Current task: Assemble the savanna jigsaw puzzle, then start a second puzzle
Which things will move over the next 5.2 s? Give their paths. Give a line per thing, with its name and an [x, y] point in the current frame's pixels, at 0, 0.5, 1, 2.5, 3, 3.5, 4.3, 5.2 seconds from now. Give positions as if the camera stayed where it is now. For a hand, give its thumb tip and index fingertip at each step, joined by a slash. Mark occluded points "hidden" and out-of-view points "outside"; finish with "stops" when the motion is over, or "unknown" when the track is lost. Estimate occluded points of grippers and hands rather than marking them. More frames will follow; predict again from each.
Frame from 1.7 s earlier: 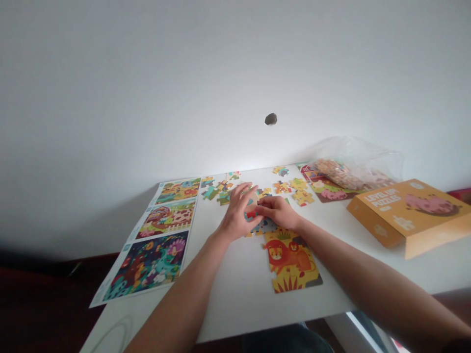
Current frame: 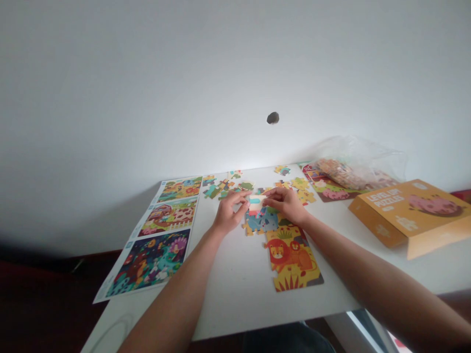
cream puzzle piece with teal and red stripes: [255, 204] [236, 202] [238, 208] [239, 209] [239, 207] [235, 203] [236, 211] [236, 209]
left hand: [248, 203]/[252, 196] [225, 198]/[229, 194] [233, 198]/[238, 194] [244, 208]/[248, 196] [240, 206]/[239, 201] [233, 195]/[235, 195] [237, 201]/[238, 203] [244, 213]/[245, 208]

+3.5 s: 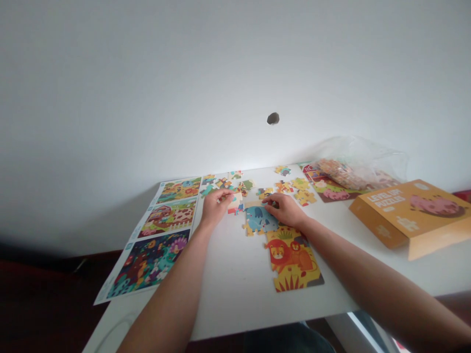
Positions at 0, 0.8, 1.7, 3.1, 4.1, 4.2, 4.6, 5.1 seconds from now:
left hand: [233, 196]/[235, 195] [237, 202]/[238, 203] [244, 213]/[246, 208] [240, 210]/[246, 211] [232, 202]/[232, 195] [232, 202]/[231, 195] [239, 204]/[244, 199] [241, 204]/[247, 197]
right hand: [268, 207]/[263, 204] [269, 207]/[263, 205] [268, 207]/[263, 205] [271, 199]/[268, 191] stops

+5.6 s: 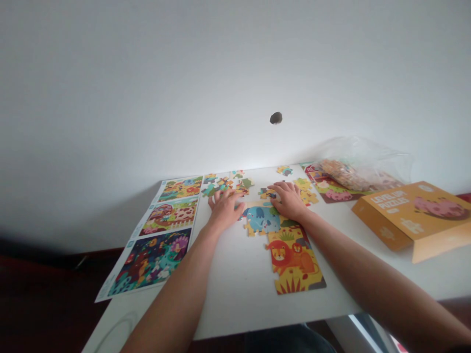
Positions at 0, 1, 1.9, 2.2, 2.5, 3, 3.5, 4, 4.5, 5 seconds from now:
yellow puzzle piece with red and dark markings: [238, 193] [233, 196] [258, 203] [260, 201] [261, 201] [261, 201] [254, 205] [249, 217] [249, 224] [249, 222]
left hand: [242, 204]/[244, 195] [237, 199]/[236, 193] [256, 208]/[258, 195] [255, 210]/[260, 193] [253, 209]/[259, 189] [251, 206]/[256, 192] [246, 206]/[253, 196] [246, 209]/[249, 209] stops
right hand: [273, 199]/[268, 188] [273, 199]/[269, 188] [266, 198]/[262, 192] [266, 199]/[262, 191] [268, 199]/[263, 192] [267, 198]/[263, 192] [261, 212]/[260, 197] [254, 222]/[253, 209] [254, 236]/[252, 214] [257, 234]/[254, 212]

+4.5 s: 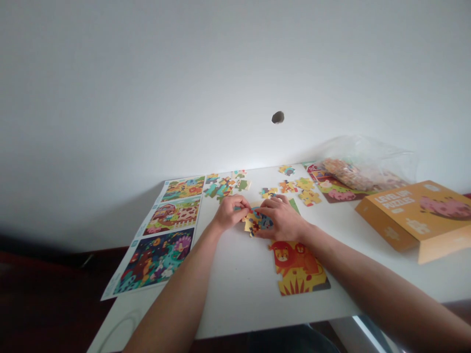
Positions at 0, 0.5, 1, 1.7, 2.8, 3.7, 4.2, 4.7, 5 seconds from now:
yellow puzzle piece with red and dark markings: [251, 224] [251, 222] [244, 234] [235, 243] [241, 246] stops
left hand: [248, 211]/[249, 212] [248, 209]/[249, 210] [247, 215]/[246, 217] [247, 211]/[246, 215] [245, 210]/[247, 212] [245, 209]/[248, 212] [245, 210]/[248, 212] [241, 201]/[244, 202] [243, 203]/[246, 203]
right hand: [256, 236]/[254, 213] [259, 233]/[256, 212] [257, 241]/[256, 227] [250, 241]/[242, 236] [246, 259]/[244, 235] [249, 261]/[244, 236] [251, 262]/[243, 233] [271, 209]/[268, 203] [281, 201]/[279, 199]

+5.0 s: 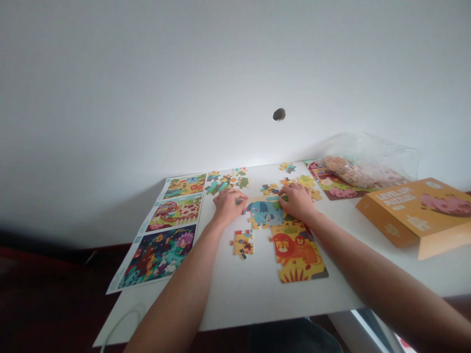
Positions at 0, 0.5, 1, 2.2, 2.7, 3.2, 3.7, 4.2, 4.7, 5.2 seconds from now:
yellow puzzle piece with grass tuft: [315, 194] [315, 194] [315, 194] [315, 194] [315, 194] [315, 194] [310, 195] [307, 194] [308, 198] [306, 199]
left hand: [243, 200]/[246, 200] [243, 200]/[246, 201] [242, 201]/[246, 201] [233, 195]/[229, 189] [233, 196]/[229, 191] [231, 195]/[228, 192] [231, 196]/[231, 191] [249, 204]/[252, 199] [251, 206]/[254, 202] [259, 218]/[257, 202]
right hand: [281, 198]/[280, 196] [292, 191]/[290, 186] [277, 193]/[274, 186] [274, 196]/[271, 188] [275, 196]/[270, 188] [283, 191]/[278, 184] [321, 180]/[316, 173] [303, 183]/[310, 173] [303, 193]/[318, 188] [300, 194]/[317, 190]

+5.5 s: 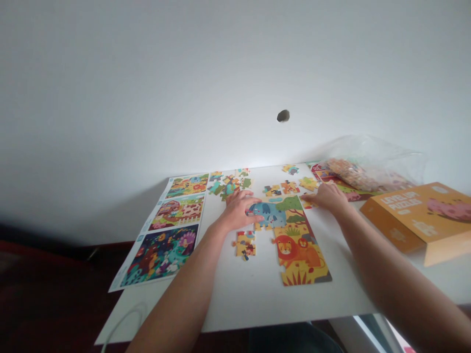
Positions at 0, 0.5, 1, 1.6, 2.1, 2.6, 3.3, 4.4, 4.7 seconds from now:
yellow puzzle piece with grass tuft: [308, 201] [297, 188] [271, 226] [267, 235] [265, 240] [265, 240] [265, 239] [266, 209] [265, 218]
left hand: [261, 219]/[260, 203] [260, 218]/[260, 203] [257, 213]/[260, 203] [258, 214]/[260, 203] [257, 217]/[261, 204] [259, 223]/[264, 208] [259, 222]/[264, 209] [259, 204]/[260, 201] [259, 208]/[259, 208]
right hand: [302, 196]/[319, 194] [293, 188]/[293, 187] [273, 238]/[269, 215] [268, 252]/[265, 227] [281, 221]/[276, 216] [279, 230]/[274, 226] [276, 238]/[272, 231] [274, 208]/[271, 200] [275, 217]/[272, 210]

